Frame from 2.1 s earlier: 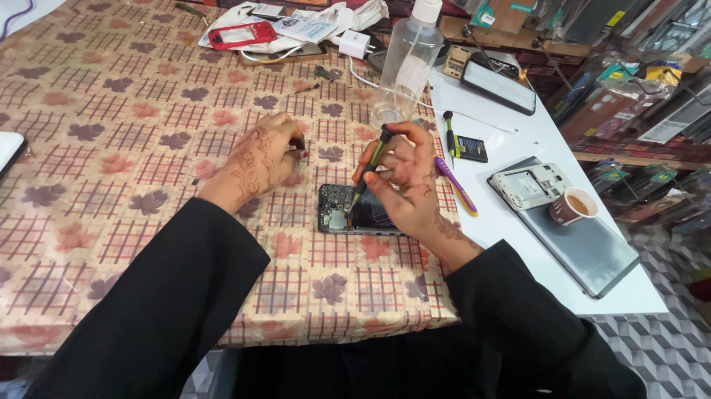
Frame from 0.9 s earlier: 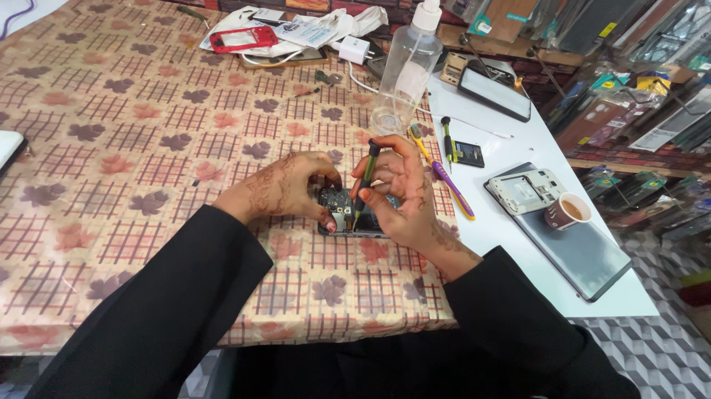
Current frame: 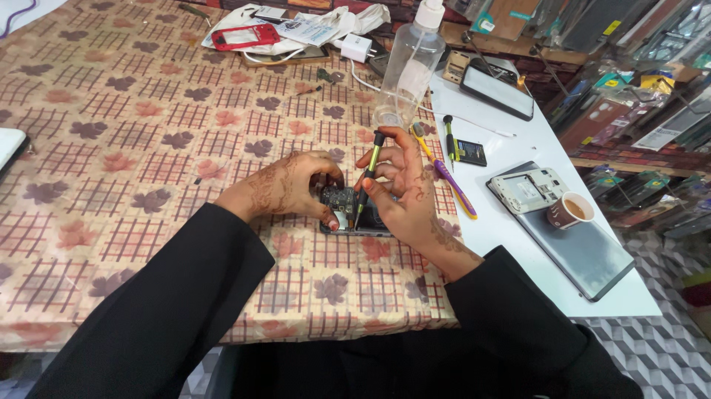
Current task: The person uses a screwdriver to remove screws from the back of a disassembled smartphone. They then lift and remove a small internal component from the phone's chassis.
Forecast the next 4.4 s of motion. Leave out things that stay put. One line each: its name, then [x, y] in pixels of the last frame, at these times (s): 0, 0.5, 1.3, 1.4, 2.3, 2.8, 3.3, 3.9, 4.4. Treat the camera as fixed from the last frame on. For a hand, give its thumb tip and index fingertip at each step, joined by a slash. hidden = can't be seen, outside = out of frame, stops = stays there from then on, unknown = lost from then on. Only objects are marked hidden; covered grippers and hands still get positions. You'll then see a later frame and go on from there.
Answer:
green and black precision screwdriver: [370, 172] [371, 171] [364, 190] [365, 191] [374, 184] [373, 182] [368, 188] [375, 190] [377, 192]
left hand: [330, 227]/[336, 186] [331, 229]/[335, 187] [329, 228]/[336, 184] [330, 226]/[337, 185] [339, 239]/[350, 187] [347, 241]/[357, 190] [347, 246]/[356, 192] [347, 239]/[359, 195] [353, 233]/[361, 213]
right hand: [363, 181]/[382, 128] [364, 181]/[386, 130] [358, 205]/[373, 171] [370, 198]/[383, 170] [368, 201]/[405, 143] [368, 204]/[390, 146] [373, 200]/[378, 152] [373, 206]/[391, 153] [383, 197]/[393, 149]

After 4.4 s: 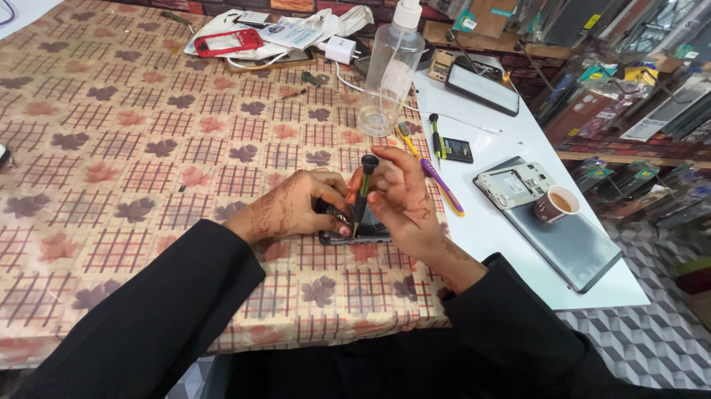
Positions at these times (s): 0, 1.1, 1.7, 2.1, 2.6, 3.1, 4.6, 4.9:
green and black precision screwdriver: [362, 194] [356, 190] [343, 204] [342, 196] stops
left hand: [341, 236]/[349, 216] [268, 167]/[272, 162] [282, 179]/[284, 169] [279, 159]/[292, 148] [275, 162]/[286, 155] [289, 166]/[287, 160] [281, 168]/[283, 161] [281, 165]/[280, 160]
right hand: [369, 199]/[376, 151] [362, 199]/[378, 157] [342, 229]/[354, 181] [343, 212]/[350, 159] [342, 215]/[350, 165] [342, 220]/[351, 165] [341, 220]/[351, 175] [347, 214]/[354, 165]

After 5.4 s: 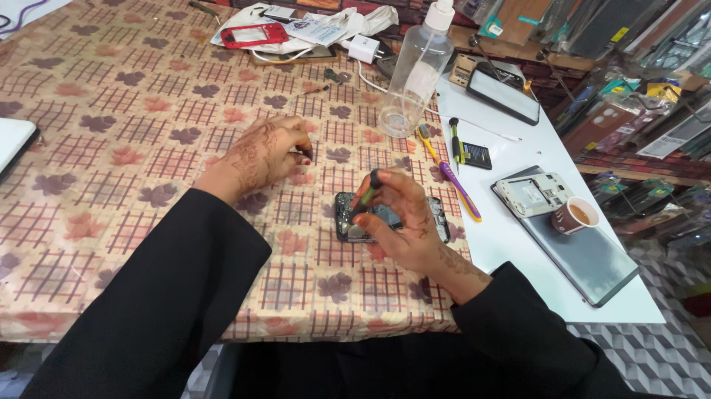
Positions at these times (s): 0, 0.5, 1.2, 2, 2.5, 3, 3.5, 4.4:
green and black precision screwdriver: [364, 198] [365, 193] [368, 194] [386, 182] [385, 181] [383, 181] [385, 178] [380, 175]
left hand: [302, 161]/[309, 153] [317, 187]/[327, 172] [327, 241]/[345, 225] [302, 178]/[309, 166] [294, 176]/[302, 167] [292, 174]/[300, 166] [291, 171]/[300, 165] [309, 180]/[314, 162]
right hand: [358, 221]/[376, 174] [363, 213]/[391, 160] [367, 211]/[388, 157] [384, 195]/[400, 143] [385, 194]/[397, 145] [371, 195]/[391, 144] [374, 191]/[395, 142] [369, 196]/[394, 147]

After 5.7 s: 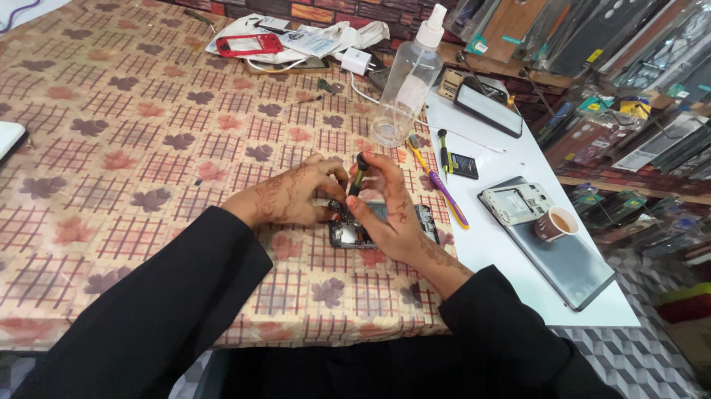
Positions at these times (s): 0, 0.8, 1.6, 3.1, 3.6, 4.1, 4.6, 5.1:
green and black precision screwdriver: [355, 184] [363, 184] [365, 180] [367, 181] [370, 179] [371, 179] [371, 170] [352, 162]
left hand: [333, 222]/[343, 206] [328, 218]/[343, 204] [337, 243]/[342, 207] [339, 204]/[332, 188] [332, 209]/[333, 197] [332, 215]/[341, 203] [308, 184]/[313, 169] [296, 186]/[302, 166]
right hand: [352, 204]/[365, 158] [364, 194]/[387, 151] [359, 197]/[391, 151] [366, 198]/[385, 149] [370, 193]/[389, 146] [371, 192]/[395, 147] [363, 183]/[394, 140] [345, 174]/[367, 128]

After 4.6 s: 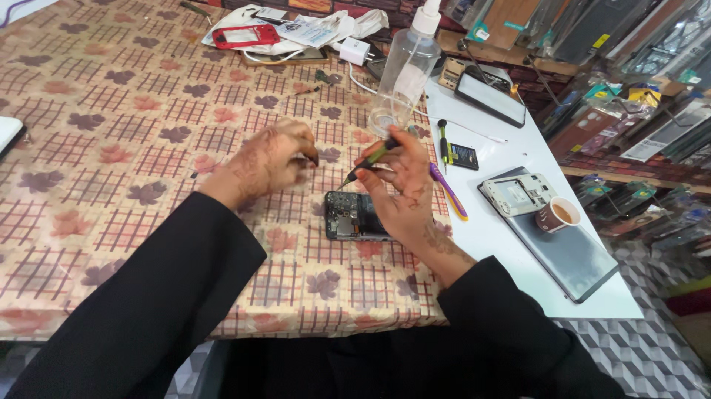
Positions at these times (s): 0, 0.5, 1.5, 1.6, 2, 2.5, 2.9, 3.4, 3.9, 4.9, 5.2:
green and black precision screwdriver: [370, 161] [351, 153] [350, 152] [350, 151] [348, 154] [348, 154] [348, 153] [347, 154] [347, 152] [360, 155] [349, 159]
left hand: [309, 176]/[314, 161] [297, 178]/[302, 158] [299, 182]/[296, 165] [297, 178]/[297, 162] [299, 180]/[298, 162] [299, 182]/[299, 162] [303, 178]/[310, 169] [313, 184]/[326, 176] [319, 190]/[328, 184] [313, 195]/[329, 186] [313, 195]/[326, 188]
right hand: [362, 174]/[393, 130] [344, 165]/[366, 117] [341, 167]/[362, 118] [344, 166]/[368, 117] [339, 172]/[360, 120] [337, 174]/[367, 118] [338, 174]/[362, 121] [346, 167]/[372, 116] [349, 167]/[366, 118] [347, 170]/[381, 118] [342, 175]/[363, 127]

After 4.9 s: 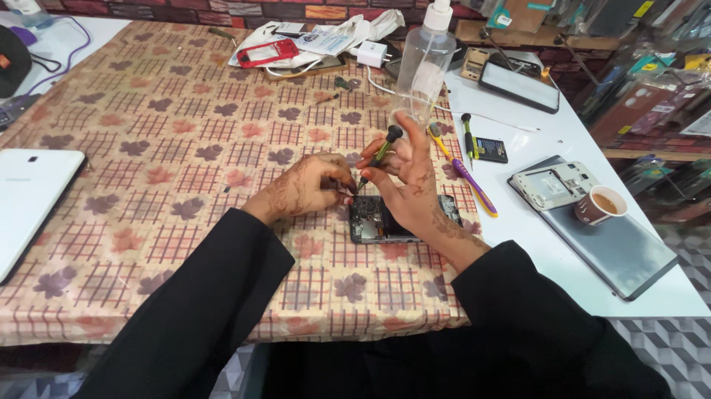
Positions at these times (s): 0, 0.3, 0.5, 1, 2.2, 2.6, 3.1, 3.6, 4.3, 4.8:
left hand: [336, 200]/[351, 190] [337, 200]/[349, 192] [339, 199]/[350, 192] [338, 195]/[351, 188] [337, 197]/[348, 187] [352, 222]/[347, 191] [350, 221]/[344, 191] [350, 220]/[345, 192] [351, 205]/[349, 190] [351, 195]/[353, 187]
right hand: [367, 174]/[395, 119] [362, 178]/[379, 130] [371, 172]/[384, 125] [372, 176]/[383, 132] [367, 177]/[378, 132] [364, 176]/[379, 127] [365, 176]/[375, 131] [361, 184]/[381, 136] [373, 173]/[398, 127] [379, 167]/[410, 120]

